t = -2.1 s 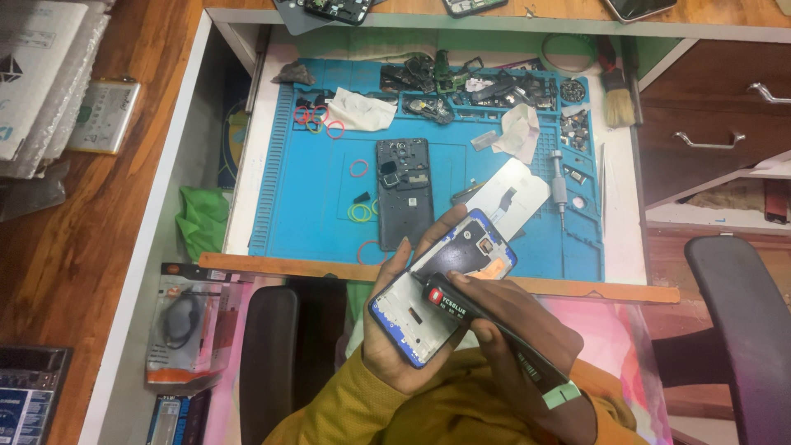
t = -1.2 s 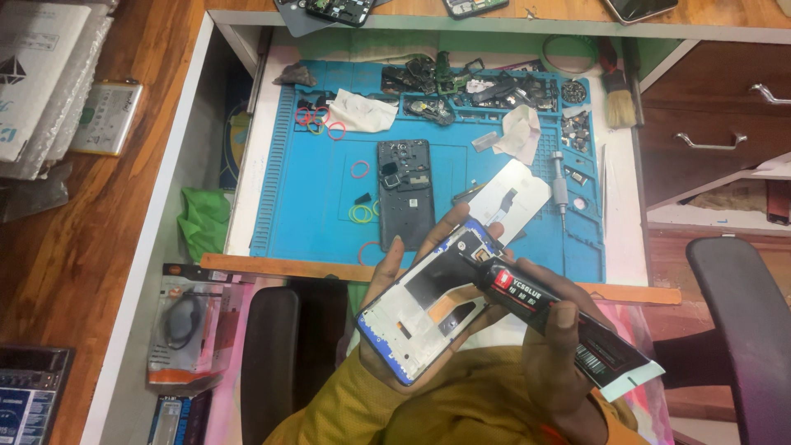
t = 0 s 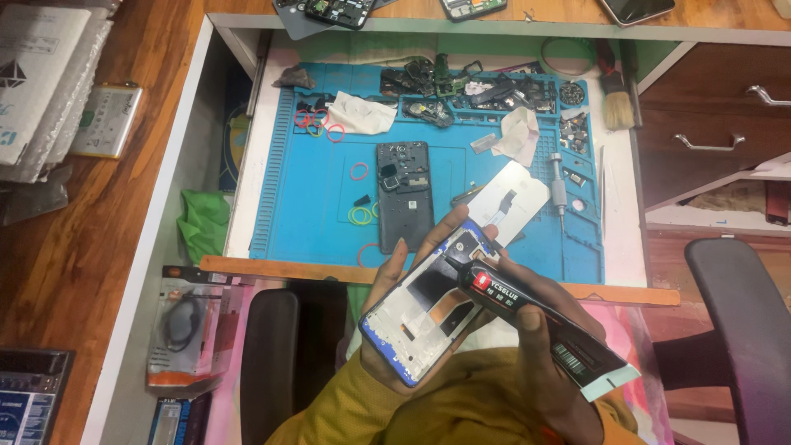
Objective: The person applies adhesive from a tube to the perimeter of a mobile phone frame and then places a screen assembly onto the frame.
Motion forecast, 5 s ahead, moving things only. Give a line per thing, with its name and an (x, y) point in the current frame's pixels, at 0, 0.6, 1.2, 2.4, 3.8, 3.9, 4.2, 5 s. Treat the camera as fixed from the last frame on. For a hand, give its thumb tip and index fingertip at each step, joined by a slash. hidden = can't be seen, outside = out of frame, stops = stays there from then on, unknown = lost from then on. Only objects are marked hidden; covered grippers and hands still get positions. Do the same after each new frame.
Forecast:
right hand: (528, 305)/(511, 264) (523, 305)/(512, 268) (523, 305)/(510, 268) (517, 305)/(505, 270) stops

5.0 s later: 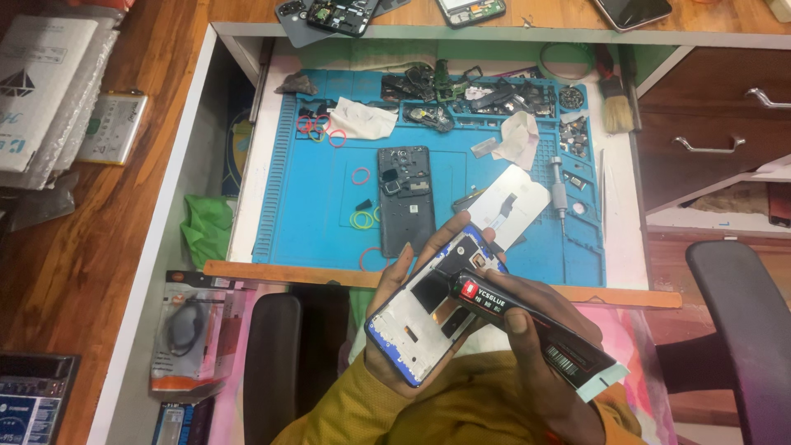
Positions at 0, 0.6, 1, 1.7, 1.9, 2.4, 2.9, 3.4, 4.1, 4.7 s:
black adhesive tube: (533, 330) (507, 351) (499, 350) (497, 350) (498, 348) (500, 349) (504, 347) stops
right hand: (513, 309)/(499, 277) (476, 332)/(473, 298) (470, 330)/(469, 296) (471, 330)/(468, 298) (473, 326)/(471, 294) (471, 329)/(469, 297) (479, 326)/(474, 295) (481, 326)/(474, 295) (484, 326)/(477, 292) (483, 326)/(479, 290)

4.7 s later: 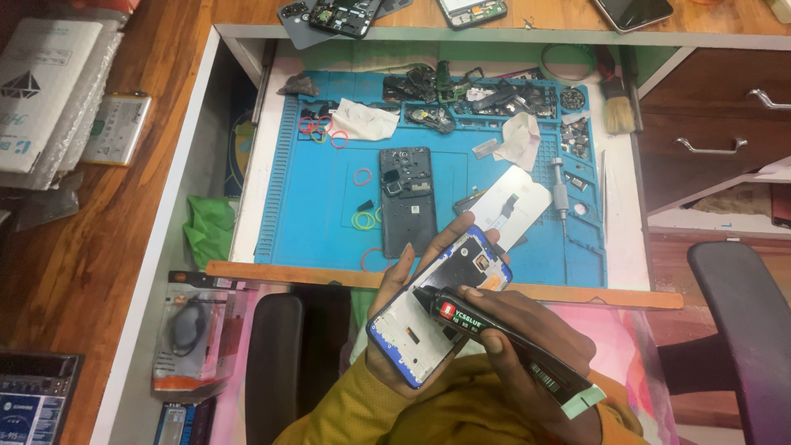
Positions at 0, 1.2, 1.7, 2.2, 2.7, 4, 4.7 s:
black adhesive tube: (510, 347) (514, 344) (504, 352) (500, 353) (505, 344) (513, 338) (518, 331)
right hand: (483, 326)/(479, 291) (487, 325)/(482, 289) (475, 334)/(474, 297) (472, 332)/(474, 297) (480, 321)/(478, 290) (489, 315)/(488, 287) (497, 309)/(492, 279)

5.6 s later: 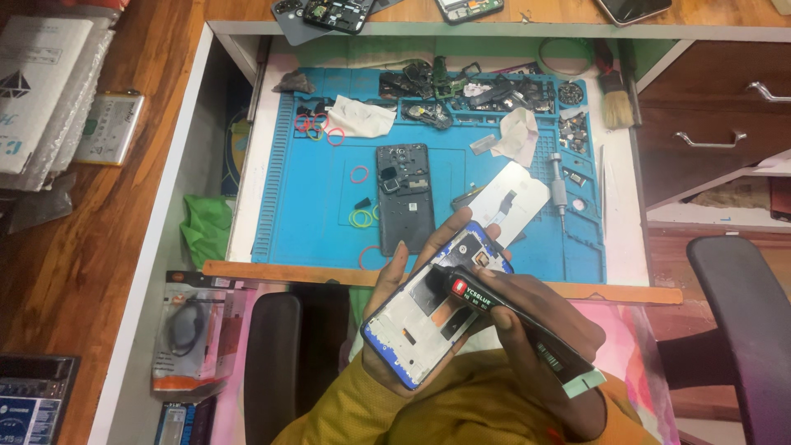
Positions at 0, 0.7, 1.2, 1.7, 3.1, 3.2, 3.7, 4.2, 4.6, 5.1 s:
black adhesive tube: (519, 325) (521, 319) (525, 315) (525, 316) (531, 307) (534, 305) (534, 304) (535, 305) (536, 305) (543, 303)
right hand: (497, 302)/(494, 274) (499, 298)/(498, 270) (508, 292)/(504, 263) (508, 292)/(505, 264) (515, 284)/(512, 256) (520, 283)/(515, 255) (516, 281)/(513, 254) (518, 280)/(515, 253) (522, 281)/(518, 253) (527, 277)/(523, 249)

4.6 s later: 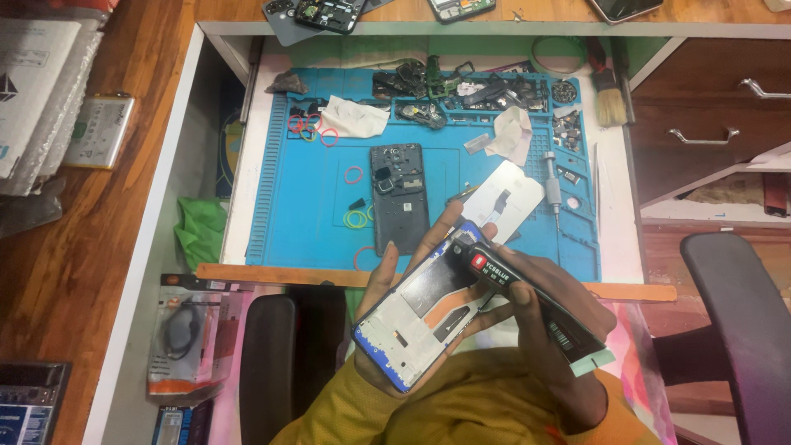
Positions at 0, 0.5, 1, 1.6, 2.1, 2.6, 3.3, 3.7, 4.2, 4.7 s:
blue-edged phone frame: (428, 305) (428, 306) (429, 307) (431, 307) (432, 307) (433, 305) (430, 298) (433, 286) (425, 264) (428, 289)
black adhesive tube: (531, 303) (538, 301) (538, 305) (548, 302) (548, 300) (559, 293) (604, 265) (620, 253) (628, 231) (546, 270)
left hand: (380, 240)/(454, 206) (382, 240)/(457, 207) (370, 239)/(458, 209) (371, 235)/(460, 206) (371, 238)/(461, 207) (375, 237)/(461, 209) (402, 252)/(434, 199) (375, 225)/(432, 183) (374, 185)/(424, 158) (373, 202)/(439, 172)
right hand: (517, 280)/(513, 252) (522, 275)/(518, 248) (520, 282)/(520, 251) (532, 275)/(528, 245) (532, 273)/(527, 243) (544, 271)/(538, 240) (615, 249)/(579, 217) (630, 232)/(587, 207) (640, 212)/(592, 185) (526, 250)/(512, 220)

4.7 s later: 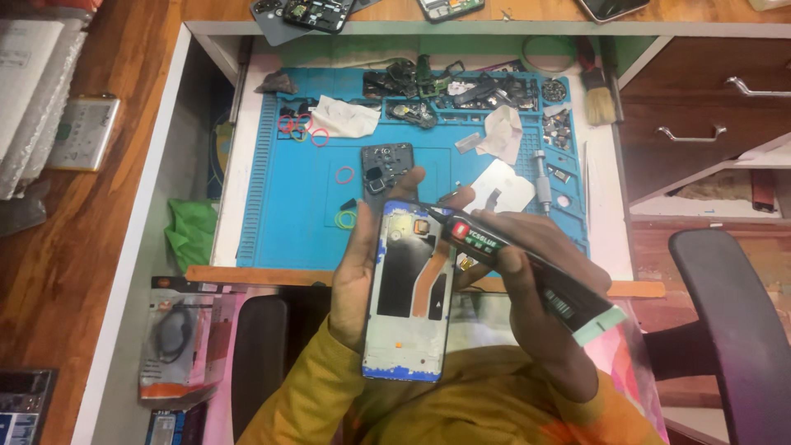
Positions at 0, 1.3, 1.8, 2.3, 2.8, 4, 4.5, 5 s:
blue-edged phone frame: (412, 290) (421, 307) stops
black adhesive tube: (528, 271) (499, 287) (501, 289) (506, 283) (506, 286) (508, 285) (499, 291) (502, 288)
left hand: (356, 203)/(422, 172) (376, 212)/(456, 189) stops
right hand: (507, 250)/(495, 221) (467, 268)/(469, 233) (469, 267)/(471, 236) (478, 260)/(479, 230) (474, 263)/(478, 232) (478, 261)/(480, 231) (467, 272)/(470, 236) (471, 268)/(476, 231)

